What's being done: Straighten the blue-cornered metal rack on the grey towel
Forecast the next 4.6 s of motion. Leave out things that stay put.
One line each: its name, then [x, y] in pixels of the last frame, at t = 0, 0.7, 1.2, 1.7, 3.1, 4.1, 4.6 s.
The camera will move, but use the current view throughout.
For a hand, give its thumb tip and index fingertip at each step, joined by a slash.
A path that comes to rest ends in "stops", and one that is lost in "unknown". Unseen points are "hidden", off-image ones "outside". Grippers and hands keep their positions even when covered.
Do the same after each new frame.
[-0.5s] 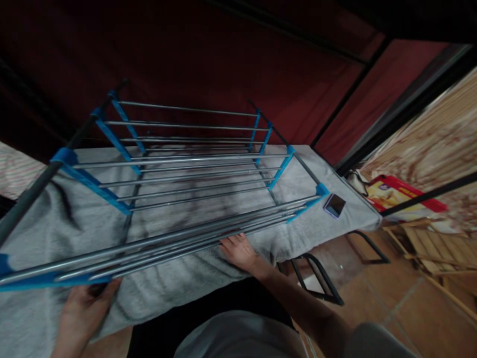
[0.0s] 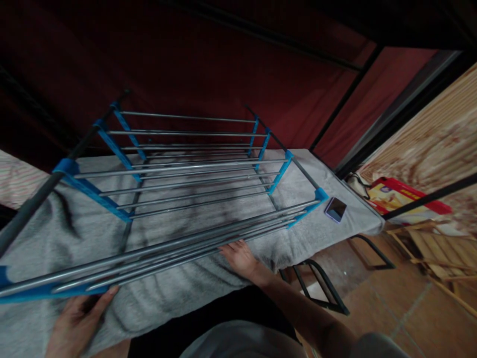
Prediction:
metal rack with blue corners: [200, 183] [206, 186] [207, 183] [209, 186] stops
right hand: [221, 255]/[218, 250] [224, 254]/[218, 252] [230, 254]/[225, 251] [235, 252]/[228, 250] [237, 255]/[238, 249] stops

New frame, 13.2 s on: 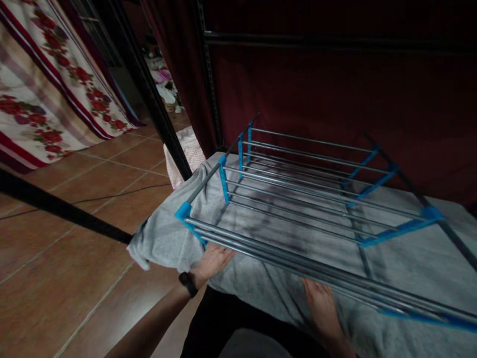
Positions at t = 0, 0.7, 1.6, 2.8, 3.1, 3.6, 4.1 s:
left hand: [232, 254]/[234, 254] [207, 244]/[208, 244] [207, 251]/[208, 252] [211, 252]/[208, 254] [211, 251]/[206, 254] [211, 251]/[208, 249] [212, 248]/[209, 246]
right hand: [309, 290]/[298, 283] [310, 296]/[302, 288] [316, 298]/[306, 290] [313, 297]/[306, 291] [312, 294]/[304, 291] [305, 289]/[299, 284] [303, 286]/[299, 281]

